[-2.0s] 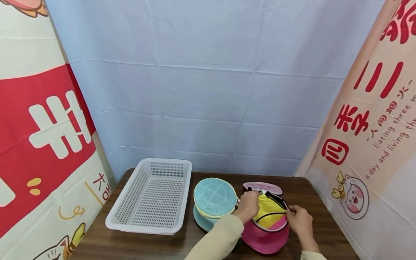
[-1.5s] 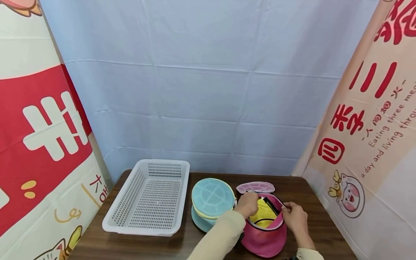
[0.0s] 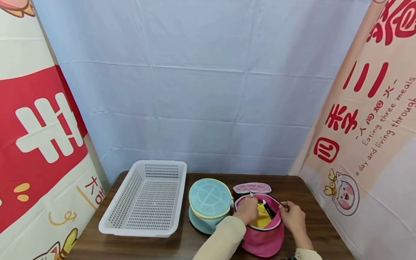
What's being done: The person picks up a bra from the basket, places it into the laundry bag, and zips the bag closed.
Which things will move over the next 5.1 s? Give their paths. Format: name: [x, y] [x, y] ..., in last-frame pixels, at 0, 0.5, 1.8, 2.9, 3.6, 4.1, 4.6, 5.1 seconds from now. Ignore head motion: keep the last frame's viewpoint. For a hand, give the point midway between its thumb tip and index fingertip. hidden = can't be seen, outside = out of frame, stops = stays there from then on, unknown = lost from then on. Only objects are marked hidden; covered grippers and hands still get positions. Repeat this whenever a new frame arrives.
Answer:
left hand: [261, 208] [257, 205] [248, 201] [247, 198] [249, 199] [250, 199] [252, 200] [249, 198]
right hand: [286, 205] [288, 207] [290, 209] [289, 202] [285, 194] [280, 192] [272, 190] [274, 188]

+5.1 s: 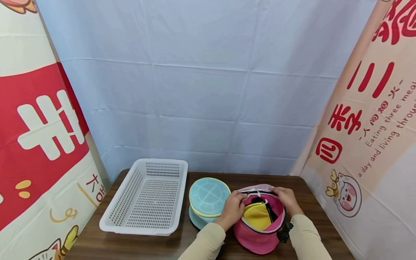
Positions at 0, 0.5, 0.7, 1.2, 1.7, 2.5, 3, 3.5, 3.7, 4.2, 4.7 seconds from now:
right hand: [275, 188] [278, 185] [280, 187] [284, 189] [283, 186] [287, 189] [292, 189] [294, 188] [294, 188] [294, 192] [294, 193]

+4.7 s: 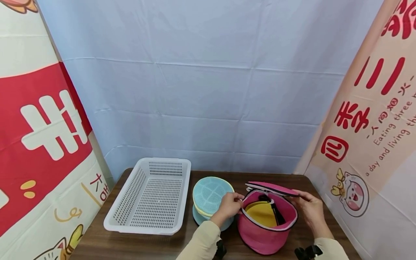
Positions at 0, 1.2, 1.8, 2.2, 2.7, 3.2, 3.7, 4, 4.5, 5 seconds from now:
left hand: [248, 201] [250, 203] [251, 203] [251, 203] [251, 204] [250, 203] [252, 197] [253, 195] stops
right hand: [298, 193] [294, 201] [292, 194] [286, 195] [288, 198] [289, 198] [286, 195] stops

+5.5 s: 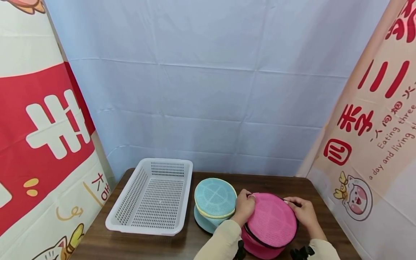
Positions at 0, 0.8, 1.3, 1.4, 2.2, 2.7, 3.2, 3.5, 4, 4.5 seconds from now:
pink mesh laundry bag: [269, 224] [272, 227] [270, 224] [270, 225] [266, 214] [272, 220] [272, 220] [272, 220] [272, 221] [271, 225]
left hand: [257, 195] [260, 196] [255, 195] [254, 195] [248, 192] [253, 201] [254, 196] [254, 191] [258, 193] [259, 199]
right hand: [290, 200] [296, 207] [301, 213] [301, 213] [300, 219] [304, 216] [306, 219] [306, 218] [303, 212] [300, 212]

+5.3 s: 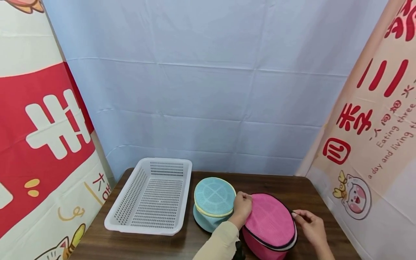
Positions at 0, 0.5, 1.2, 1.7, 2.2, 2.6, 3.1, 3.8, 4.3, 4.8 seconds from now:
pink mesh laundry bag: [269, 225] [270, 224] [271, 219] [270, 218] [268, 218] [272, 220] [271, 220] [271, 223] [274, 222] [271, 217]
left hand: [254, 197] [253, 195] [251, 194] [248, 194] [248, 196] [251, 198] [254, 188] [258, 197] [259, 195] [253, 192]
right hand: [297, 212] [299, 214] [302, 218] [301, 222] [301, 222] [303, 221] [303, 215] [301, 214] [304, 213] [305, 216]

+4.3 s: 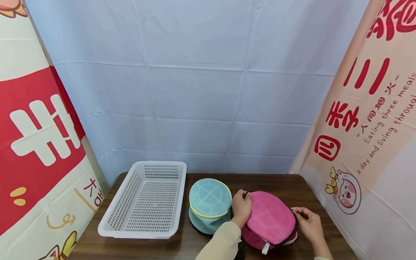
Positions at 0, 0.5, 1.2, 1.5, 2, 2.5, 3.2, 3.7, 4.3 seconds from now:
pink mesh laundry bag: [269, 220] [266, 216] [264, 213] [265, 216] [266, 217] [264, 218] [264, 219] [263, 215] [265, 213]
left hand: [253, 194] [248, 191] [243, 193] [244, 193] [254, 187] [255, 193] [252, 194] [249, 190] [246, 191]

